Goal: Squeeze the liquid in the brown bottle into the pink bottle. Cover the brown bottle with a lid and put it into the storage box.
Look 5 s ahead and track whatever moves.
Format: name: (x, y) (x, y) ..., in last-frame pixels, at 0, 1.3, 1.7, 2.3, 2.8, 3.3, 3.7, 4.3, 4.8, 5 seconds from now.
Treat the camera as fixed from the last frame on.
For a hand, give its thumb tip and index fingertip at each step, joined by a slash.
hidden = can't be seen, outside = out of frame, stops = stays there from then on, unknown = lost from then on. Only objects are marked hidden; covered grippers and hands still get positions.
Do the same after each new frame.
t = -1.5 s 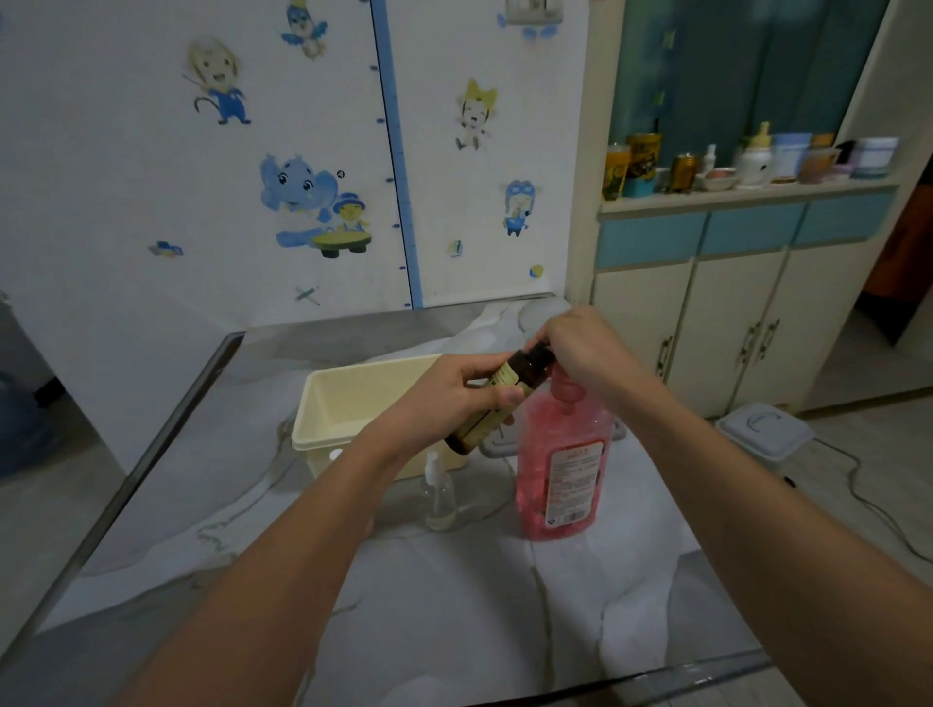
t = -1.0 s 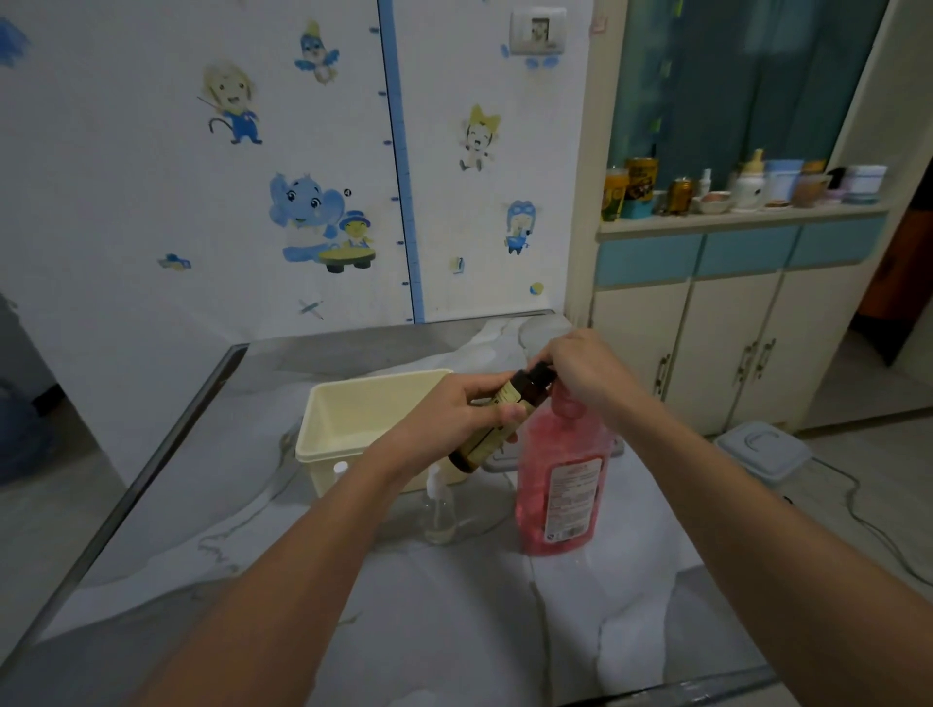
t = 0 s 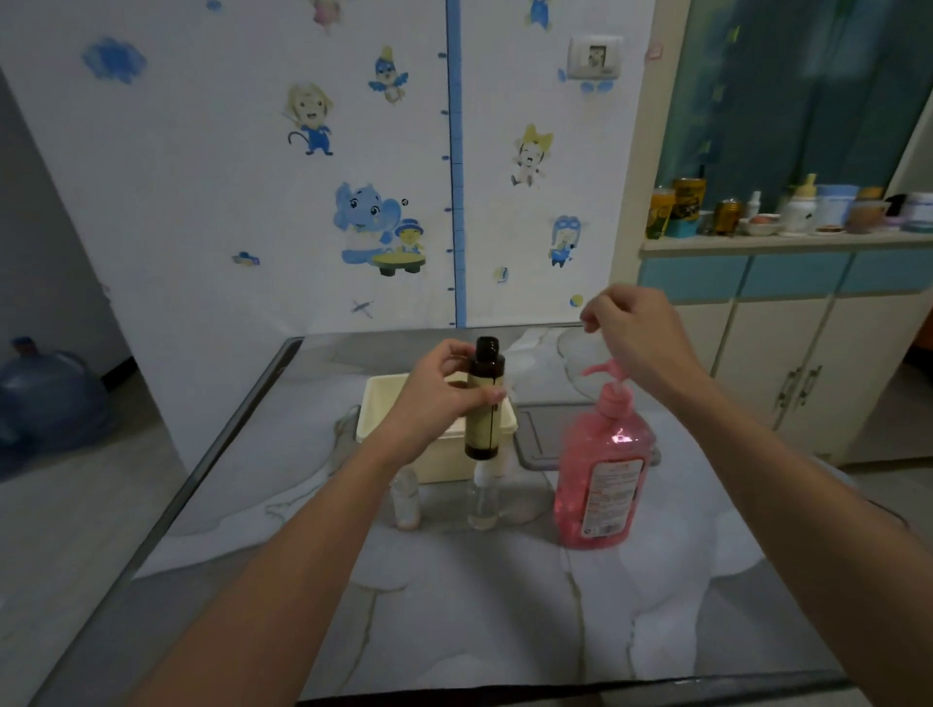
brown bottle with yellow label: (484, 402) (307, 429) (328, 452) (338, 447) (342, 449) (349, 459) stops
black spray cap with tube: hidden (267, 627) (327, 299) (331, 304) (335, 376) (354, 393) (359, 388) stops
left hand: (504, 394)/(484, 359) (327, 416)/(296, 386) (350, 443)/(321, 411) (362, 436)/(334, 403) (364, 430)/(340, 398) (375, 448)/(351, 413) (378, 446)/(354, 410) stops
right hand: (596, 296)/(580, 313) (284, 616)/(247, 609) (325, 326)/(326, 271) (326, 323)/(327, 277) (330, 389)/(328, 353) (357, 409)/(338, 385) (368, 401)/(350, 381) (346, 413)/(354, 383) (353, 407)/(370, 394) (339, 407)/(357, 388)

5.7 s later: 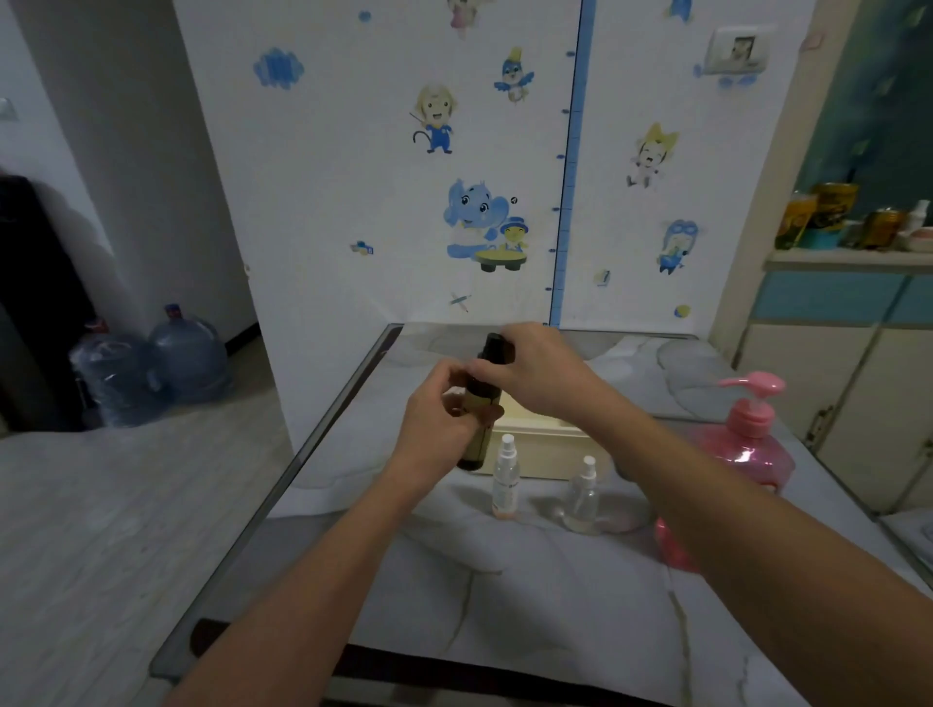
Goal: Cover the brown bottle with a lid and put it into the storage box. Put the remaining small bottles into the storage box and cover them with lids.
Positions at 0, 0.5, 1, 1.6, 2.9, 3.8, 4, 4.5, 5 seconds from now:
brown bottle with yellow label: (477, 426) (473, 399) (514, 378) (554, 383) (571, 427) stops
black spray cap with tube: (491, 357) (484, 342) (530, 322) (563, 333) (585, 421) stops
slim clear spray bottle with label: (504, 478) (504, 478) (504, 478) (504, 478) hidden (507, 470) (506, 474) (525, 394) (549, 380)
left hand: (492, 410)/(484, 382) (497, 387)/(474, 357) (540, 367)/(521, 334) (572, 368)/(552, 340) (584, 413)/(566, 416) (535, 494)/(512, 451) (520, 501)/(507, 460) (544, 417)/(519, 388) (558, 399)/(539, 379)
right hand: (466, 362)/(495, 374) (614, 459)/(605, 458) (583, 533)/(616, 488) stops

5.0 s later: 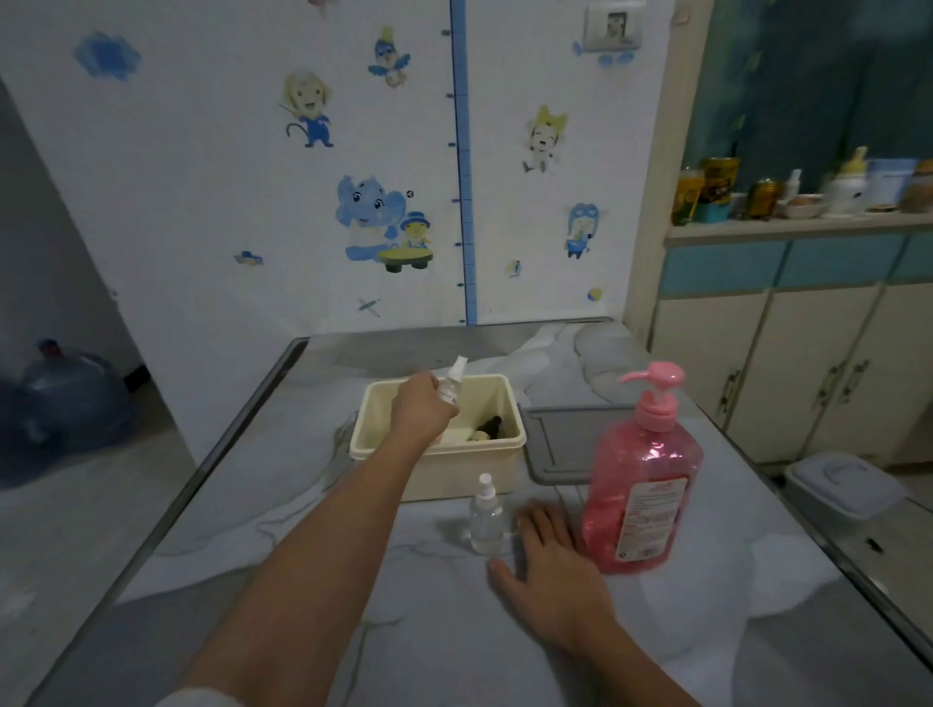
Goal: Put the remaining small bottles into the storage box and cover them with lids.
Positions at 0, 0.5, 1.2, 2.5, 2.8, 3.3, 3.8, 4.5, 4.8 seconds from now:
slim clear spray bottle with label: (449, 389) (462, 431) stops
round clear spray bottle: (487, 516) (487, 516) (487, 516) (427, 377) (422, 413) (429, 438) stops
left hand: (458, 409)/(438, 389) (467, 433)/(449, 427) (468, 397)/(460, 390) (441, 399)/(424, 369) (429, 431)/(417, 405) (436, 442)/(422, 435) (483, 365)/(473, 346) (576, 375)/(563, 399) (563, 405)/(555, 429)
right hand: (494, 553)/(522, 500) (495, 554)/(522, 502) (493, 554)/(521, 499) (494, 556)/(518, 499) (494, 554)/(519, 496) (493, 555)/(518, 497) (522, 456)/(511, 419) (660, 409)/(663, 430) (644, 460)/(673, 445)

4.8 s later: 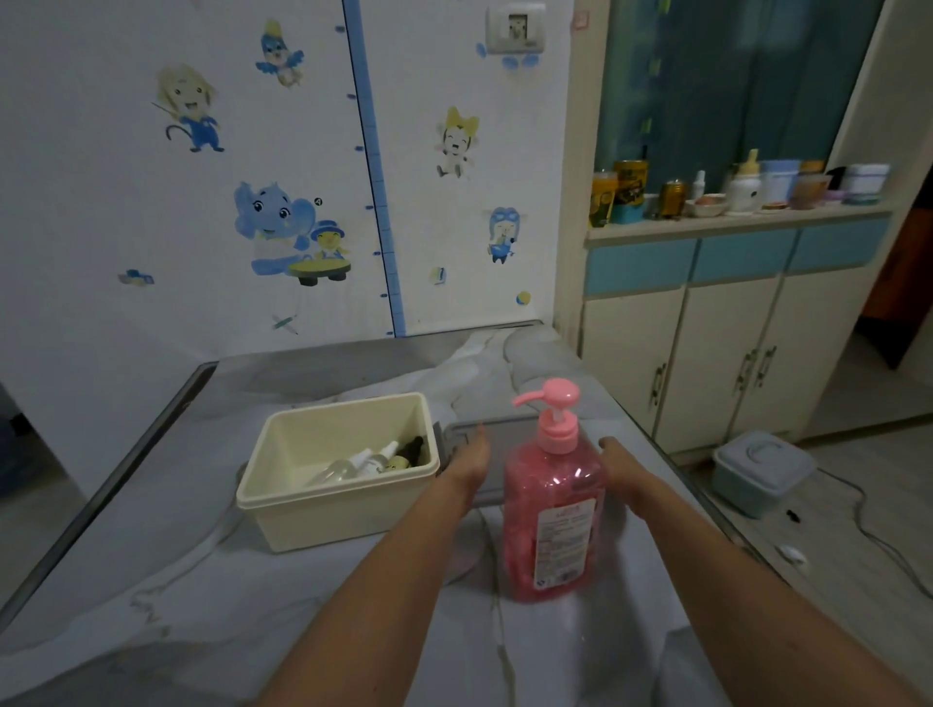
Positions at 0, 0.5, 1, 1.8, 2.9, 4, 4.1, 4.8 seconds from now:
gray storage box lid: (506, 456) (531, 427) (487, 352) (332, 426) (340, 442) stops
left hand: (481, 422)/(478, 446) (508, 447)/(507, 435) (409, 385)/(418, 365) (250, 472)/(270, 453) (294, 439)/(279, 421) (286, 437)/(260, 457) (286, 437)/(260, 459) (315, 445)/(245, 435)
right hand: (566, 471)/(595, 452) (611, 454)/(627, 425) (560, 361)/(569, 335) (413, 418)/(410, 412) (376, 427)/(410, 395) (399, 423)/(429, 426) (401, 423)/(429, 425) (380, 440)/(413, 429)

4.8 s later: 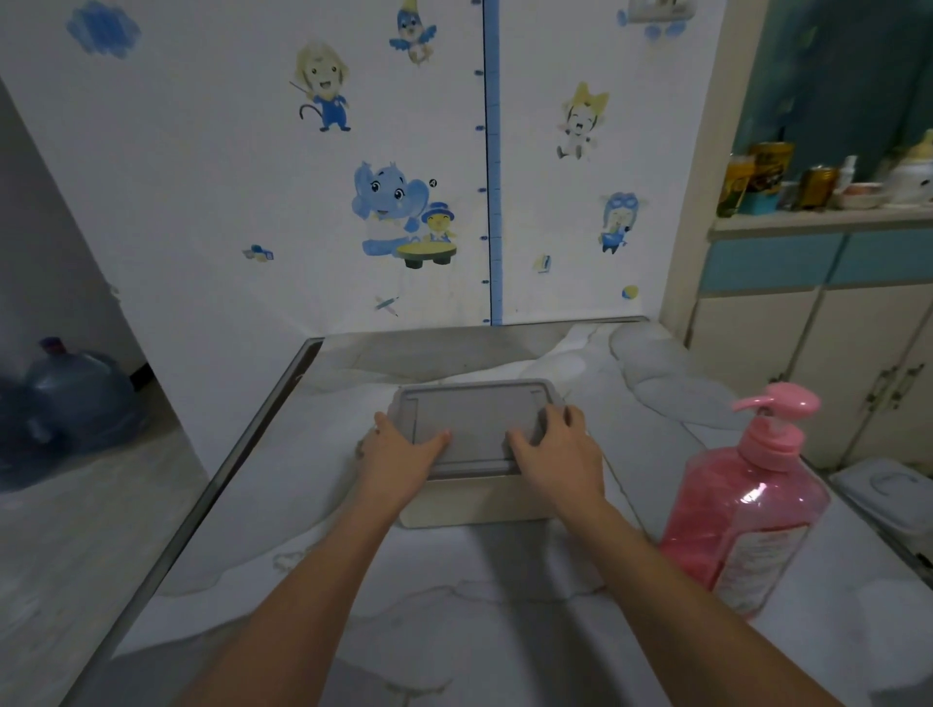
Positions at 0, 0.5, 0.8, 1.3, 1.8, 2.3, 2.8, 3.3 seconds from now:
gray storage box lid: (475, 427) (474, 399) (476, 399) stops
cream plastic storage box: (477, 472) (474, 439) stops
pink pump bottle: (724, 527) (724, 527) (724, 527) (724, 527) (724, 527) (706, 505) (641, 417) (636, 405)
left hand: (447, 429)/(374, 411) (449, 399)/(386, 385) (447, 394)/(396, 372) (441, 383)/(402, 361) (474, 360)/(433, 336) (476, 358)/(430, 329) (461, 365)/(422, 339) (461, 373)/(423, 347)
right hand: (515, 430)/(544, 422) (510, 402)/(536, 398) (508, 398)/(541, 385) (501, 377)/(521, 339) (727, 400)/(878, 339) (669, 473)/(745, 431) (609, 390)/(666, 360) (603, 384)/(665, 352)

